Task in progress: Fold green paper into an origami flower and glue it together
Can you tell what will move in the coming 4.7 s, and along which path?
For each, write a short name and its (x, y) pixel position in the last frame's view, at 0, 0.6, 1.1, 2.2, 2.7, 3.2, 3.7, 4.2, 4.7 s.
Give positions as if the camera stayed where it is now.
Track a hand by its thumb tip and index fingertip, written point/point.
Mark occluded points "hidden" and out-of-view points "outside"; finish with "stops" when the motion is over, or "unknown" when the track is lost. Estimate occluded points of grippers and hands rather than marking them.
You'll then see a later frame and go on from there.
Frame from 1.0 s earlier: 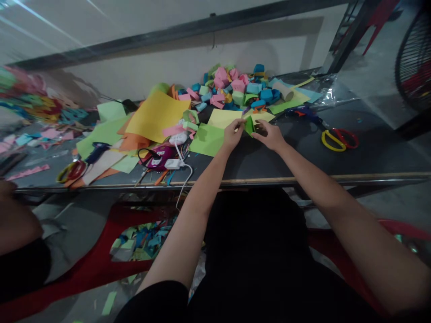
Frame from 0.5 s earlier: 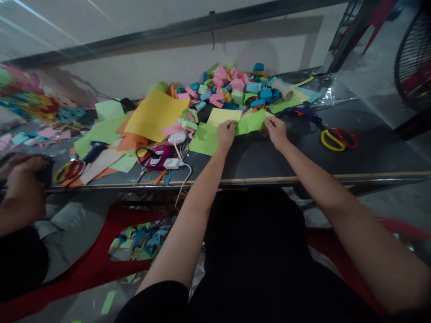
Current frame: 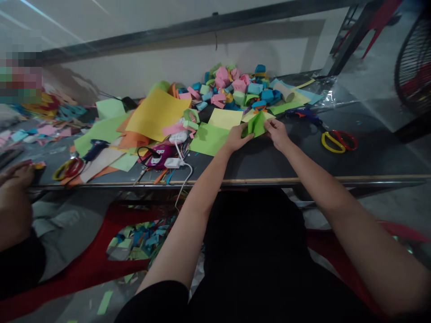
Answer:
green origami paper: (255, 125) (255, 127) (256, 125) (254, 124) (246, 128) (248, 149) (256, 126) (255, 125) (243, 117)
left hand: (256, 132)/(251, 125) (241, 118)/(236, 128) (242, 121)/(240, 123) (236, 119)/(236, 121) (229, 114)/(229, 120) (243, 122)/(239, 130) (247, 117)/(248, 122) (250, 125)/(247, 125) (237, 116)/(236, 119)
right hand: (263, 120)/(264, 125) (272, 113)/(273, 120) (268, 116)/(269, 118) (265, 122)/(268, 121) (267, 121)/(268, 129) (249, 136)/(254, 143) (260, 123)/(261, 127) (256, 122)/(258, 129) (249, 132)/(255, 133)

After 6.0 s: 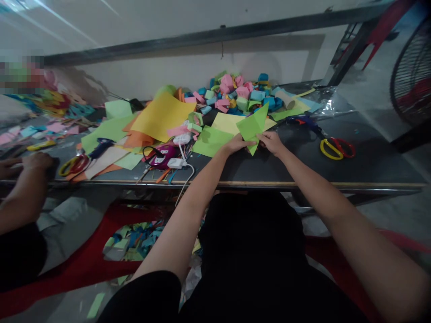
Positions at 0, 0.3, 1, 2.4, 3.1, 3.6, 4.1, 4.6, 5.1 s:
green origami paper: (253, 127) (253, 133) (261, 129) (265, 120) (257, 126) (256, 131) (253, 134) (254, 134) (252, 137)
left hand: (260, 143)/(254, 143) (258, 147)/(254, 146) (257, 146)/(253, 150) (251, 131)/(246, 117) (252, 137)/(256, 126) (252, 132)/(255, 130) (253, 130)/(251, 131) (255, 132)/(253, 134) (249, 128)/(248, 129)
right hand: (253, 132)/(261, 142) (259, 125)/(264, 138) (278, 119)/(277, 126) (256, 128)/(260, 140) (254, 135)/(259, 139) (255, 136)/(258, 128) (257, 128)/(263, 131) (263, 123)/(264, 128) (261, 127)/(261, 129)

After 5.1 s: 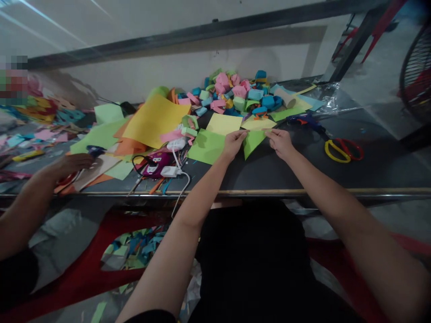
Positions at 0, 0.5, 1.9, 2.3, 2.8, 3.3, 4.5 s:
green origami paper: (253, 141) (255, 138) (267, 130) (266, 132) (262, 125) (251, 139) (251, 132)
left hand: (249, 131)/(248, 133) (250, 131)/(247, 127) (264, 142)/(251, 153) (264, 146)/(255, 154) (257, 137)/(251, 147) (257, 137)/(252, 139) (247, 135)/(246, 138)
right hand: (261, 130)/(261, 132) (264, 126)/(265, 131) (281, 115)/(276, 120) (281, 117)/(276, 119) (273, 120)/(272, 125) (260, 132)/(262, 129) (256, 131)/(261, 137)

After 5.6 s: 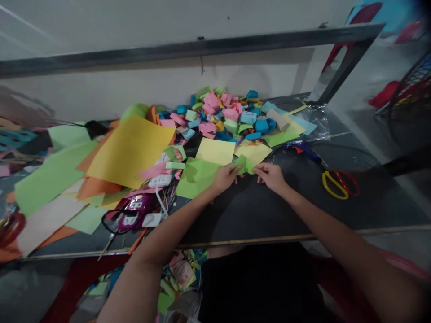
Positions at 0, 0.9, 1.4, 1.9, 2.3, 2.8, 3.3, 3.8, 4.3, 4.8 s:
green origami paper: (245, 166) (250, 170) (254, 170) (251, 167) (249, 164) (247, 163) (249, 164) (247, 171) (246, 171) (247, 161)
left hand: (242, 166)/(241, 174) (248, 172)/(241, 179) (244, 170)/(242, 173) (242, 166)/(240, 169) (240, 165)/(238, 169) (240, 163)/(234, 171) (244, 166)/(239, 169) (243, 168)/(240, 170) (245, 168)/(237, 174) (240, 159)/(236, 164)
right hand: (252, 168)/(255, 171) (259, 177)/(262, 174) (255, 171)/(262, 173) (255, 171)/(259, 170) (254, 169)/(255, 167) (254, 171)/(253, 170) (254, 166)/(256, 166) (251, 172)/(256, 171) (251, 171)/(256, 170) (266, 152)/(266, 161)

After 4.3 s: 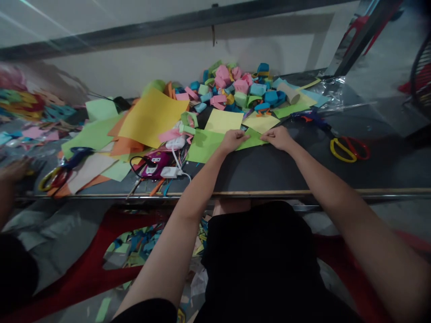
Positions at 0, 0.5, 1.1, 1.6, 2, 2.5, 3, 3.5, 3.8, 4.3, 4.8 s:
green origami paper: (252, 138) (253, 127) (258, 127) (257, 130) (256, 129) (258, 133) (256, 130) (259, 130) (262, 133) (267, 134) (269, 136)
left hand: (251, 136)/(243, 141) (247, 125)/(243, 130) (251, 127)/(247, 136) (248, 130)/(244, 136) (248, 137)/(245, 124) (255, 141)/(255, 130) (256, 133)/(253, 134) (259, 137)/(257, 141) (263, 140)/(264, 145) (265, 141)/(259, 152) (266, 145)/(261, 153)
right hand: (257, 138)/(262, 139) (272, 114)/(272, 128) (255, 131)/(262, 135) (258, 130)/(262, 129) (258, 130)/(268, 118) (256, 137)/(261, 120) (255, 134)/(258, 137) (263, 129)/(264, 128) (268, 127)/(267, 126) (252, 141)/(253, 138) (256, 135)/(258, 135)

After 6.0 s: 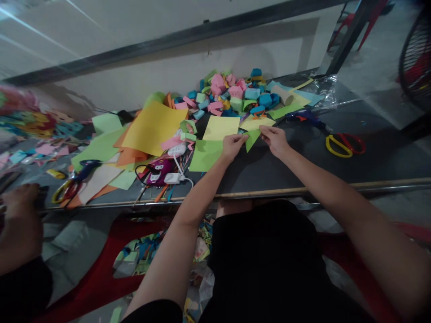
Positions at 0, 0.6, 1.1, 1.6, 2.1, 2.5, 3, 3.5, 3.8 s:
green origami paper: (252, 138) (252, 138) (244, 135) (248, 140) (247, 139) (248, 139) (241, 131) stops
left hand: (250, 133)/(245, 143) (250, 133)/(243, 143) (247, 130)/(245, 137) (253, 136)/(250, 141) (253, 137)/(249, 141) (252, 136)/(248, 140) (243, 128)/(243, 135) stops
right hand: (255, 127)/(257, 129) (252, 135)/(256, 137) (278, 115)/(278, 118) (284, 131)/(278, 134) (287, 136)/(277, 137) (286, 138)/(276, 137) (287, 135)/(277, 134) (286, 135)/(275, 130) (286, 131)/(279, 123)

